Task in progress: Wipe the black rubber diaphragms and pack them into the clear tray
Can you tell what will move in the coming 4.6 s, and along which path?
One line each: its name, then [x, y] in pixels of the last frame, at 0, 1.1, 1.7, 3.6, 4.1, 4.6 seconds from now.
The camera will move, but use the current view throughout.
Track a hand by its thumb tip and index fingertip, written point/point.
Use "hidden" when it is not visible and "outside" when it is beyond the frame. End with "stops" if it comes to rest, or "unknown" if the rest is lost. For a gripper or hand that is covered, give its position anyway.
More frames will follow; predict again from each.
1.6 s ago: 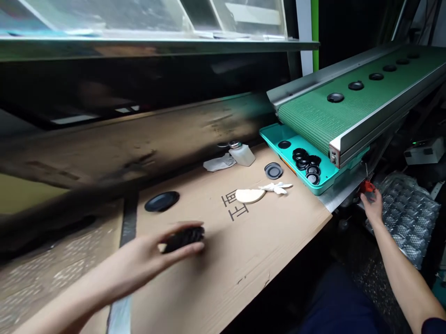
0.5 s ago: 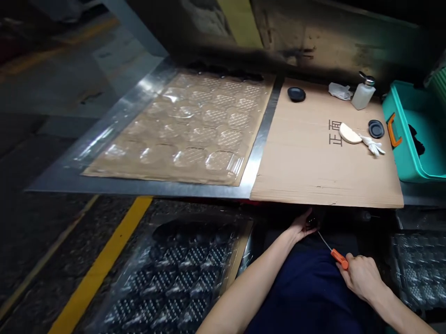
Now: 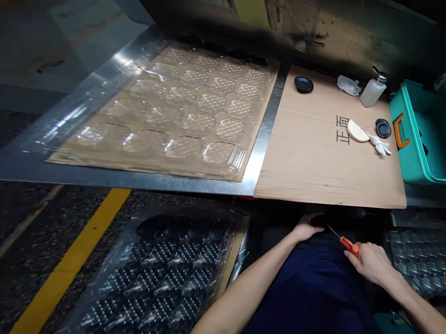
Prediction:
orange air blow gun: [350, 246] [334, 250] [335, 255] hidden hidden hidden
stack of black rubber diaphragms: [318, 221] [314, 216] [308, 226] [154, 250] [126, 241] [152, 241]
left hand: [325, 230]/[325, 214] [312, 204]/[313, 209] [318, 220]/[315, 215] [172, 245]/[155, 244] [145, 238]/[118, 239] [172, 240]/[146, 235]
right hand: [347, 249]/[356, 257] [332, 252]/[339, 257] [335, 260]/[341, 264] unknown

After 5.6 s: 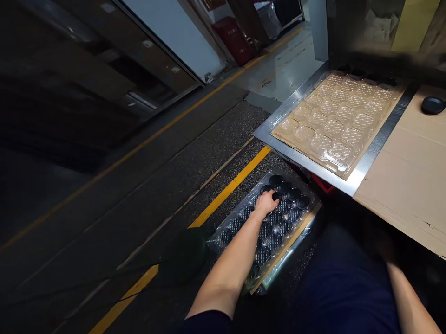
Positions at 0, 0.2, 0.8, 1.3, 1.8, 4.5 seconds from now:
stack of black rubber diaphragms: [276, 197] [277, 197] [284, 205] [277, 203] [277, 203] hidden
black rubber diaphragm: hidden hidden hidden [298, 214] [313, 219] outside
left hand: [279, 200]/[275, 192] [279, 202]/[276, 192] [287, 211]/[283, 201] [287, 199]/[307, 204] [302, 197]/[322, 206] outside
right hand: [374, 233]/[371, 231] [374, 233]/[371, 230] [373, 232]/[370, 230] [374, 234]/[371, 232] [374, 233]/[372, 232] outside

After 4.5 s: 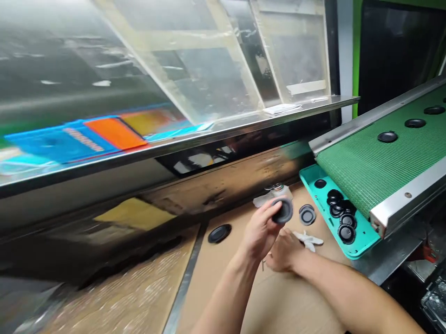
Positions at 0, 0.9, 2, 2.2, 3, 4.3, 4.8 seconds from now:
half-round white sponge: hidden [250, 250] [254, 250] [255, 236] [261, 228] [272, 230] [272, 231]
black rubber diaphragm: [282, 211] [251, 241] [252, 241] [249, 247] [255, 247] [255, 261] [255, 261]
left hand: [284, 204]/[287, 198] [243, 241]/[252, 234] [241, 239]/[254, 234] [242, 239]/[252, 232] [245, 239]/[255, 235] unknown
right hand: [266, 258]/[266, 248] [250, 256]/[246, 247] [252, 255]/[250, 241] [252, 247]/[253, 234] [254, 243]/[261, 230] [268, 231]/[274, 223] [268, 232]/[274, 224]

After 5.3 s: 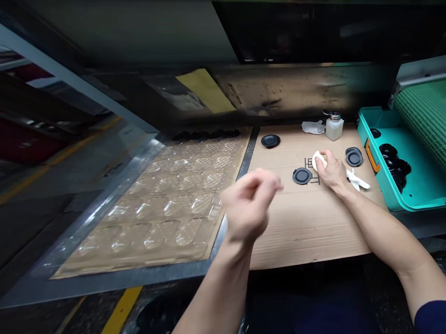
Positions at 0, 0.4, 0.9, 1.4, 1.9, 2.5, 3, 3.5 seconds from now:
half-round white sponge: [318, 161] [319, 160] [306, 155] [310, 156] [314, 163] [313, 167] [318, 169] [318, 169]
twisted white cloth: [358, 181] [358, 181] [358, 181] [358, 181] [358, 181] [358, 181] [334, 167] [330, 134]
black rubber diaphragm: [302, 175] [307, 176] [302, 167] [302, 167] [291, 159] [289, 165] [293, 165] [316, 174]
left hand: [278, 178]/[278, 173] [313, 175]/[307, 170] [295, 154]/[311, 150] [297, 156]/[310, 154] [281, 153]/[291, 145] [275, 151]/[288, 157] [282, 154]/[290, 157] [312, 159]/[320, 161]
right hand: [318, 158]/[321, 154] [320, 156]/[323, 152] [307, 162]/[314, 150] [308, 161]/[315, 149] [314, 163]/[318, 161] [320, 166]/[326, 164] [340, 168]/[341, 170] [334, 134]/[333, 136]

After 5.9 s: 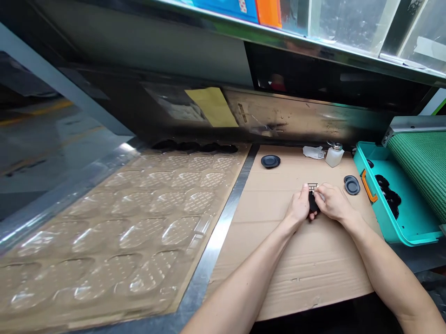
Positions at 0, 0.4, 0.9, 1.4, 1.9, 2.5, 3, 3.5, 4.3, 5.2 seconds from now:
twisted white cloth: hidden hidden hidden hidden hidden [347, 210] [363, 214] stops
black rubber diaphragm: [313, 201] [310, 198] [312, 201] [313, 203] [297, 192] [296, 186] [286, 190] [281, 194] [276, 162] [292, 247]
black rubber diaphragm: [270, 161] [270, 161] [270, 161] [270, 161] [270, 161] [270, 161] [270, 161] [270, 161] [275, 165] [292, 250]
left hand: [306, 182]/[317, 202] [303, 181]/[316, 194] [307, 182]/[317, 202] [309, 185]/[319, 203] [292, 182]/[309, 186] [308, 191]/[290, 165] [289, 181]/[288, 190] [292, 199]/[283, 187] [277, 170]/[278, 159] unknown
right hand: [315, 193]/[314, 197] [316, 190]/[314, 192] [314, 193]/[314, 196] [315, 194]/[315, 198] [329, 187]/[329, 192] [349, 201]/[347, 199] [321, 199]/[322, 192] [320, 199]/[321, 191] [317, 201]/[319, 193] outside

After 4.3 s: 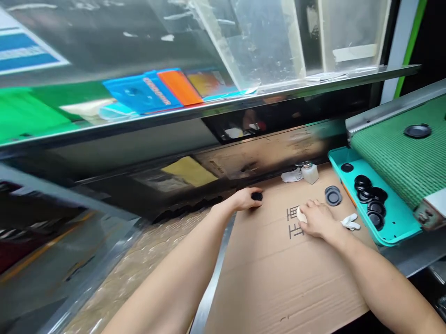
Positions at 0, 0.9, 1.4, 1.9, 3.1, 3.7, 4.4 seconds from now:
black rubber diaphragm: [256, 196] [295, 275] outside [319, 331] [318, 332] hidden hidden
black rubber diaphragm: [256, 199] [295, 278] outside outside outside hidden hidden
right hand: [299, 221]/[300, 212] outside outside outside outside outside outside

